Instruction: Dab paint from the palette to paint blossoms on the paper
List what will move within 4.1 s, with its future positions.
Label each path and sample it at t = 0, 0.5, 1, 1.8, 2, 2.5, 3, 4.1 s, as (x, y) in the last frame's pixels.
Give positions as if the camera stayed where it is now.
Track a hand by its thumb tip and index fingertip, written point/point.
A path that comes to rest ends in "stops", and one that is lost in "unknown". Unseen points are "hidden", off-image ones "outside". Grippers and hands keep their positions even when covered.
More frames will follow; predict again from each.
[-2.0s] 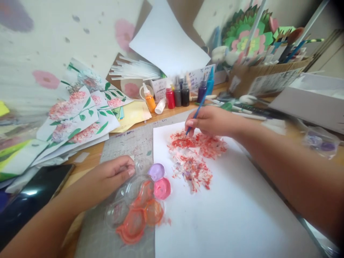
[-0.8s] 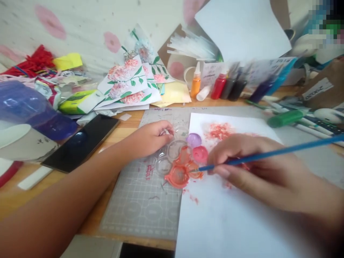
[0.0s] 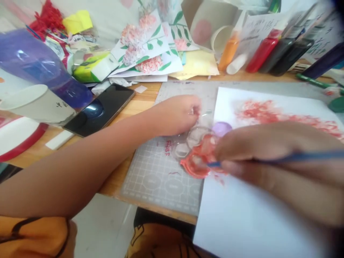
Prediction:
blue paintbrush: (290, 157) (312, 145) outside outside outside outside outside outside
clear plastic paint palette: (202, 145) (200, 145) (197, 156) (190, 168) (190, 167) (190, 165) (194, 165) (193, 166)
left hand: (195, 118)/(196, 120) (199, 119)/(203, 121) (197, 125)/(197, 127) (199, 131)/(190, 136) (199, 131)/(191, 136) (201, 131)/(191, 136) (200, 131)/(193, 136) (198, 130)/(191, 135)
right hand: (213, 173)/(206, 161) (226, 153)/(232, 165) unknown

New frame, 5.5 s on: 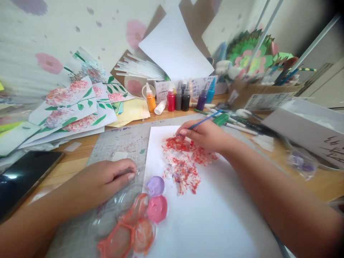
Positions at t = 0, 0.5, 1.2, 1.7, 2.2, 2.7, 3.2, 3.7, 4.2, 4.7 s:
blue paintbrush: (199, 123) (254, 87) (232, 103) (224, 117) (230, 116) (216, 118) (221, 114) (220, 115) (234, 112) (208, 147)
clear plastic paint palette: (131, 214) (131, 214) (128, 216) (128, 218) (129, 215) (128, 216) (128, 214) (128, 216) (134, 211) (148, 183)
left hand: (137, 173)/(132, 181) (137, 172)/(132, 178) (135, 172)/(133, 178) (136, 174)/(132, 179) (136, 173)/(133, 178) (136, 173)/(132, 178) (134, 174)/(131, 178) (136, 173)/(132, 180) (137, 174)/(135, 176) (135, 158)/(136, 161)
right hand: (174, 134)/(177, 135) (231, 81)/(222, 96) (207, 125)/(215, 127) (213, 128)/(209, 133) (213, 123)/(205, 128) (207, 118)/(198, 123) (209, 121)/(200, 125) (211, 118)/(202, 122) (219, 110)/(207, 119) (214, 141)/(203, 146)

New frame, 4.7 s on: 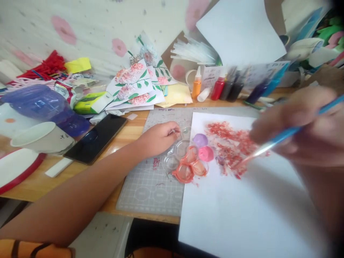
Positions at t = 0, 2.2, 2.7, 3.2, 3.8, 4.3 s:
blue paintbrush: (296, 130) (227, 166) (216, 156) (225, 148) (236, 140) (233, 147)
clear plastic paint palette: (188, 157) (191, 162) stops
right hand: (325, 120)/(278, 131) (201, 173)/(208, 179) (191, 167)/(195, 157) unknown

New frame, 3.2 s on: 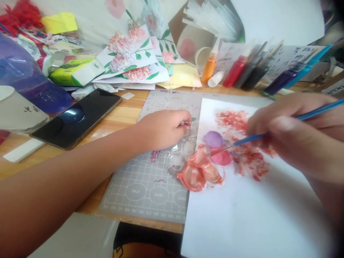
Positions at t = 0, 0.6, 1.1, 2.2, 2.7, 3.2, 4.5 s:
blue paintbrush: (269, 143) (282, 132) (278, 142) (278, 155) (281, 132) (272, 149) (267, 156)
clear plastic paint palette: (198, 157) (196, 158) (195, 158) (193, 160) (194, 161) (192, 172) (192, 177)
left hand: (186, 127)/(183, 130) (186, 127)/(183, 130) (187, 128)/(183, 130) (187, 128)/(181, 131) (188, 129)/(182, 133) (187, 134)/(185, 136) (189, 137)/(187, 140)

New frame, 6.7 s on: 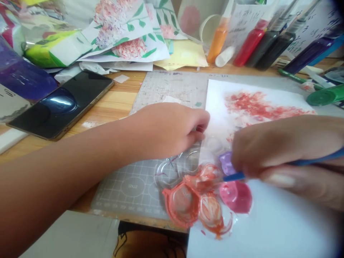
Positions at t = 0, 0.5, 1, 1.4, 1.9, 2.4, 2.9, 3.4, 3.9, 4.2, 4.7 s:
blue paintbrush: (293, 164) (307, 151) (309, 140) (302, 130) hidden hidden hidden hidden hidden hidden hidden
clear plastic paint palette: (201, 186) (199, 186) (199, 185) (200, 184) (199, 183) (200, 181) stops

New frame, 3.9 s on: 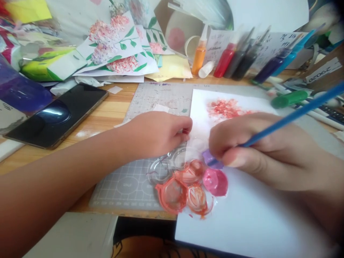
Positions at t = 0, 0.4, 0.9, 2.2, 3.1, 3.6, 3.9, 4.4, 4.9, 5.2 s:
blue paintbrush: (271, 130) (268, 141) (271, 140) (251, 129) (258, 153) (260, 130) (271, 128) (290, 122) (282, 131) (278, 134)
right hand: (212, 161)/(223, 164) (224, 170)/(221, 172) unknown

